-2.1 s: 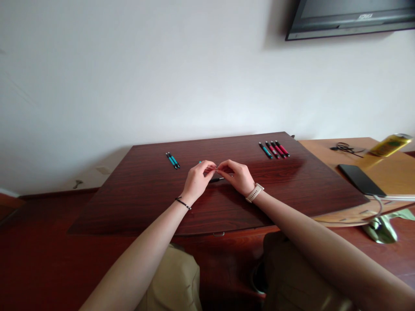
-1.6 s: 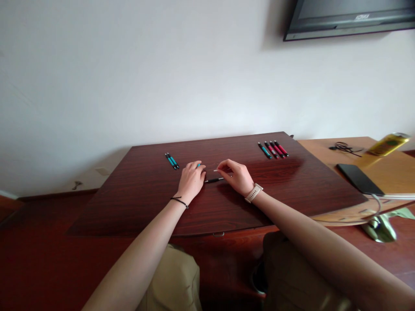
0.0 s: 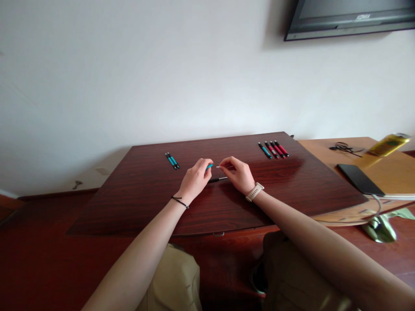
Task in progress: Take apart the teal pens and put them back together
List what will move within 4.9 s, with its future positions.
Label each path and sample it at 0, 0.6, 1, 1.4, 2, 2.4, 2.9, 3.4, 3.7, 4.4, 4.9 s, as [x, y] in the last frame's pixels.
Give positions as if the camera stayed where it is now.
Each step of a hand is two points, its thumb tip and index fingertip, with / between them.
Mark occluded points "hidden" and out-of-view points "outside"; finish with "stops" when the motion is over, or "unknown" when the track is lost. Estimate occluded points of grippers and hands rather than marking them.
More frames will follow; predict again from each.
teal pen barrel: [209, 167] [211, 171] [213, 171] [211, 171] [214, 170] [212, 164] [203, 165] [203, 161] [204, 161] [224, 175] [224, 174]
black pen grip section with silver tip: [217, 180] [217, 180] [217, 180] [217, 180] [217, 180] [217, 180] [215, 180] [216, 176] [225, 163] [239, 160] [237, 162]
left hand: [209, 169]/[213, 166] [213, 173]/[217, 169] [213, 172]/[217, 169] [212, 172]/[216, 169] [216, 172]/[217, 168] [214, 166]/[211, 164] [205, 158]/[206, 156] [203, 159]/[205, 157] [205, 159]/[207, 159] [227, 176]/[226, 175] [227, 176]/[226, 174]
right hand: [221, 167]/[222, 167] [220, 168]/[222, 167] [219, 170]/[219, 168] [220, 169]/[221, 166] [221, 168]/[221, 165] [220, 172]/[214, 159] [218, 178]/[212, 172] [218, 177]/[215, 178] [228, 165]/[225, 164] [242, 147]/[245, 162] [238, 150]/[241, 163]

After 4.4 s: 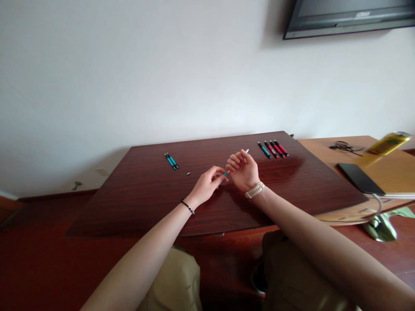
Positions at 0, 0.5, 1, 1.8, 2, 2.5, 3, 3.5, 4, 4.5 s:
teal pen barrel: [223, 175] [224, 175] [219, 169] [215, 168] [212, 169] [208, 174] stops
black pen grip section with silver tip: [238, 161] [236, 163] [226, 164] [223, 163] [219, 163] [218, 168] stops
left hand: [226, 177]/[225, 175] [227, 176]/[225, 174] [221, 170]/[221, 167] [219, 169]/[221, 170] [217, 167]/[217, 173] [217, 172]/[217, 174] stops
right hand: [241, 147]/[244, 162] [238, 150]/[240, 163] [227, 157]/[214, 157] [219, 162]/[211, 158] [223, 161]/[221, 161] [222, 163]/[227, 168] [219, 170]/[221, 171] stops

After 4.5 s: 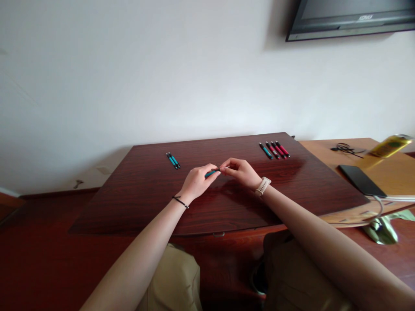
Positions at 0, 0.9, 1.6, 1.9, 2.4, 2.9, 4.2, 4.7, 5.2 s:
teal pen barrel: [210, 174] [215, 162] [214, 162] [214, 162] [225, 151] stops
black pen grip section with silver tip: [218, 169] [224, 161] [224, 161] [223, 161] [236, 155] stops
left hand: [219, 173]/[220, 174] [207, 163]/[207, 164] [206, 162]/[206, 164] [206, 161]/[206, 164] [214, 175]/[212, 163] [219, 180]/[215, 167] [232, 178]/[229, 167] [214, 172]/[210, 162] [206, 174]/[202, 163]
right hand: [221, 170]/[222, 170] [227, 160]/[227, 161] [227, 160]/[228, 162] [226, 160]/[228, 165] [239, 151]/[239, 159] [238, 150]/[239, 160] [239, 150]/[240, 159] stops

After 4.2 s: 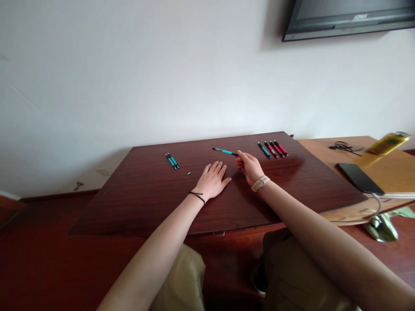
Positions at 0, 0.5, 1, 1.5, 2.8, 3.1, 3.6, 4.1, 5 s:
teal pen barrel: [224, 151] [225, 151] [226, 150] [226, 153] [220, 163] [220, 164] stops
black pen grip section with silver tip: [235, 155] [236, 155] [237, 154] [237, 155] [231, 161] [231, 162] stops
small silver pen cap: [189, 174] hidden hidden hidden hidden hidden [195, 170] [196, 169] [200, 168]
left hand: [231, 178]/[228, 167] [213, 172]/[209, 162] [205, 174]/[201, 163] [198, 178]/[200, 172] [184, 177]/[188, 177] [190, 173]/[192, 173] [196, 173]/[197, 172] [196, 172]/[196, 172] [198, 171]/[201, 169]
right hand: [237, 149]/[239, 158] [238, 150]/[239, 158] [240, 150]/[241, 159] [238, 152]/[240, 159] [231, 158]/[234, 161] [231, 159]/[234, 162] stops

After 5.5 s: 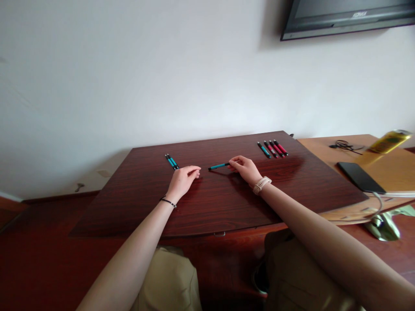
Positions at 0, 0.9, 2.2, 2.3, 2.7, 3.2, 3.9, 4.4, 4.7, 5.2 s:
teal pen barrel: [218, 166] [212, 167] [214, 167] [214, 167] [212, 166] [210, 166] [212, 163] stops
left hand: [198, 171]/[201, 170] [200, 170]/[201, 170] [202, 169]/[201, 170] [202, 169]/[202, 171] [201, 169]/[199, 170] [201, 169]/[200, 168] [197, 165]/[200, 164] stops

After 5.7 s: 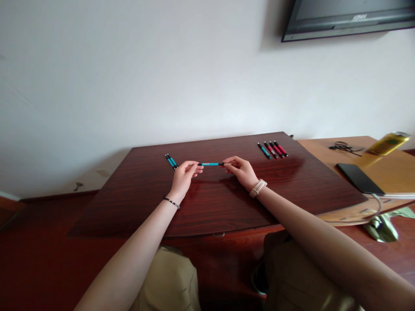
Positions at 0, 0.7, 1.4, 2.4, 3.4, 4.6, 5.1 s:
right hand: [224, 165]/[225, 164] [225, 166]/[225, 164] [223, 168]/[224, 166] [223, 168]/[223, 165] [231, 159]/[223, 160] [224, 164]/[224, 167] [225, 161]/[226, 171]

